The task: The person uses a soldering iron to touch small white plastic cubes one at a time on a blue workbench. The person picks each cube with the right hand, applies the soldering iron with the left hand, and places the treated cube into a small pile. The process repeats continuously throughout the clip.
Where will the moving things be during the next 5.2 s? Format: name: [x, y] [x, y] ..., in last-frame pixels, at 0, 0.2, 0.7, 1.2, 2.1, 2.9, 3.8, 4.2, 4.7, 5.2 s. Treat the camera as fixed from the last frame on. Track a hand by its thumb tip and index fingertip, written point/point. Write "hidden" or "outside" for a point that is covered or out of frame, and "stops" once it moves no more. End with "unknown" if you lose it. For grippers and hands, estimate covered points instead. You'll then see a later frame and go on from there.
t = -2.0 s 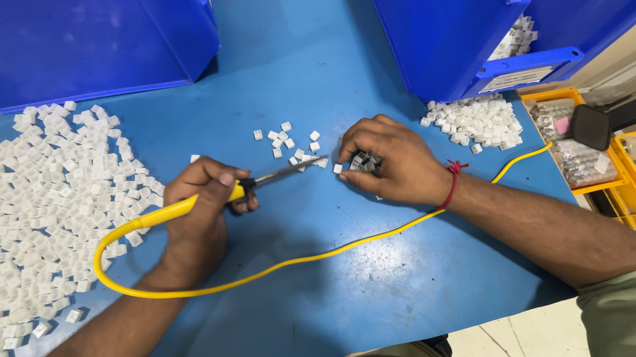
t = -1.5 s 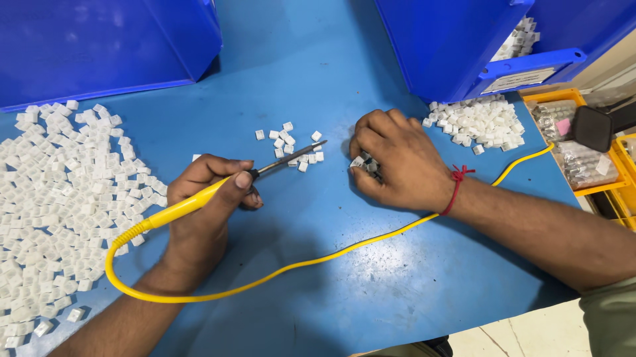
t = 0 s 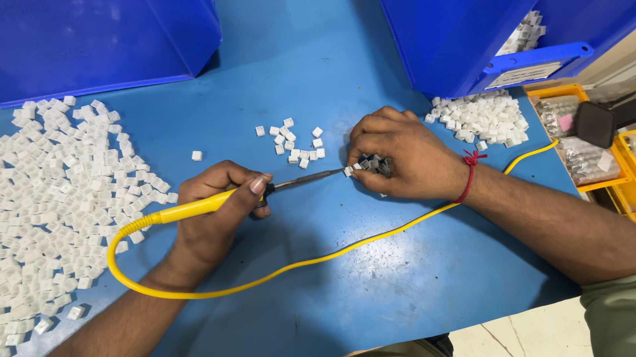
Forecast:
yellow soldering iron: [227, 199] [228, 200] [224, 196] [220, 192] [226, 199] [211, 191] [214, 192] [220, 199] [222, 200] [215, 195]
small white plastic cube: [349, 171] [348, 171] [349, 169] [356, 168] [349, 168] [336, 162] [331, 160] stops
left hand: [259, 184]/[266, 186] [261, 185]/[268, 186] [253, 178]/[262, 183] [247, 172]/[256, 177] [259, 182]/[265, 185] [237, 168]/[248, 174] [241, 170]/[252, 176] [253, 180]/[261, 185] [256, 180]/[263, 188] [242, 174]/[252, 180]
right hand: [359, 177]/[355, 168] [359, 178]/[354, 169] [355, 178]/[358, 167] [349, 185]/[359, 169] [355, 175]/[354, 169] [351, 183]/[345, 158] [351, 177]/[342, 170] [350, 177]/[347, 171] stops

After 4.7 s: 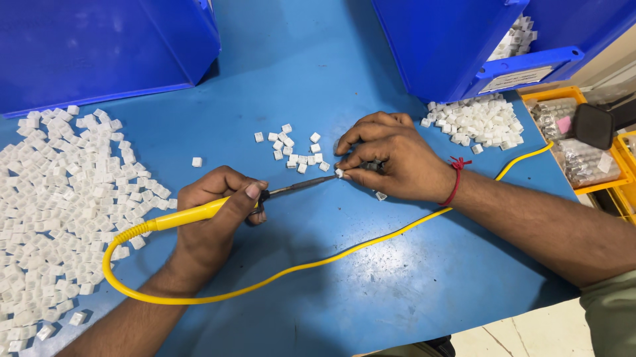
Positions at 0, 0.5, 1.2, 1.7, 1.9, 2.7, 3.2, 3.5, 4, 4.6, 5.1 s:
small white plastic cube: [339, 173] [339, 173] [340, 172] [340, 172] [338, 172] [296, 185] stops
left hand: [252, 187]/[260, 194] [239, 180]/[249, 186] [249, 186]/[256, 191] [253, 189]/[259, 195] [242, 184]/[250, 189] [236, 178]/[246, 183] [236, 179]/[246, 183] [243, 184]/[252, 188] [251, 189]/[257, 195] [240, 182]/[249, 189] [235, 180]/[246, 184]
right hand: [347, 180]/[344, 176] [347, 180]/[345, 172] [349, 180]/[346, 174] [350, 179]/[346, 174] [348, 182]/[347, 173] [351, 177]/[354, 161] [354, 180]/[350, 165] [345, 184]/[345, 175] [348, 183]/[349, 175] stops

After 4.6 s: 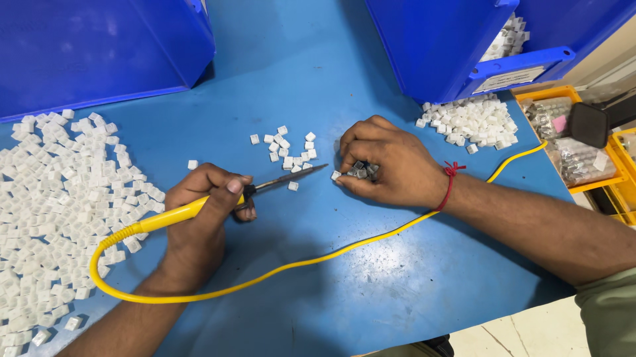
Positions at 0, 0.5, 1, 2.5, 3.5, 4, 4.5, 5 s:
yellow soldering iron: [208, 203] [206, 203] [213, 206] hidden [216, 203] [223, 206] [222, 207] [215, 201]
handful of small plastic cubes: [363, 171] [363, 171] [363, 168] [363, 171] [371, 160] stops
small white plastic cube: [336, 176] [335, 176] [336, 174] [314, 168] stops
right hand: [341, 183]/[347, 173] [340, 182]/[345, 172] [344, 180]/[342, 172] [358, 178]/[355, 159] [346, 176]/[344, 170] [344, 176]/[343, 170] stops

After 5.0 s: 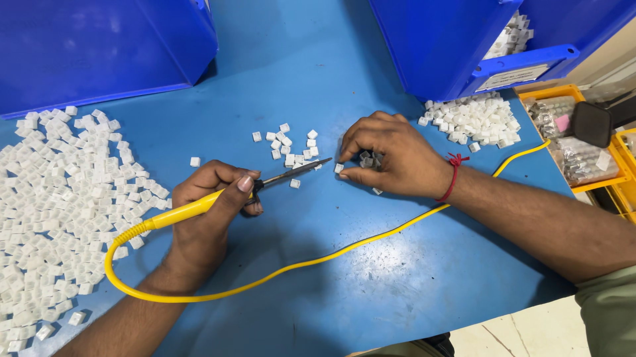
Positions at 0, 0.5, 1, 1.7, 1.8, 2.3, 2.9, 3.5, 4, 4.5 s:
small white plastic cube: [339, 169] [339, 170] [339, 171] [339, 170] [339, 170] [339, 168] [339, 168] [337, 169] [324, 167] [324, 167]
left hand: [245, 180]/[254, 183] [247, 181]/[255, 184] [248, 182]/[256, 184] [248, 182]/[255, 183] [244, 181]/[253, 182] [246, 184]/[255, 187] [256, 189]/[262, 191] [239, 176]/[248, 178] stops
right hand: [344, 177]/[347, 164] [345, 181]/[350, 168] [346, 178]/[343, 168] [345, 175]/[343, 168] [345, 175]/[343, 168] [345, 175]/[346, 166] [345, 175]/[346, 166] [343, 187]/[349, 170] [360, 166]/[359, 152] [351, 178]/[345, 167]

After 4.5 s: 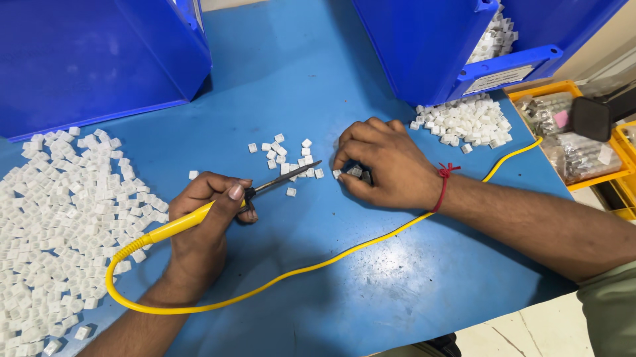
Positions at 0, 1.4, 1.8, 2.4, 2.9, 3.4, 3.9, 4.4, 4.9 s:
small white plastic cube: [337, 174] [334, 174] [332, 175] [333, 172] [333, 172] [329, 172] [310, 170] stops
left hand: [236, 190]/[246, 190] [239, 191]/[248, 192] [236, 191]/[246, 191] [245, 195]/[252, 194] [250, 196]/[257, 195] [233, 189]/[244, 190] [233, 189]/[242, 189] [234, 192]/[244, 191] [238, 194]/[246, 194]
right hand: [346, 182]/[340, 172] [338, 182]/[344, 176] [340, 182]/[341, 176] [339, 180]/[337, 174] [340, 179]/[338, 174] [339, 191]/[338, 172] [353, 175]/[350, 161] [344, 180]/[334, 174] [341, 180]/[339, 174]

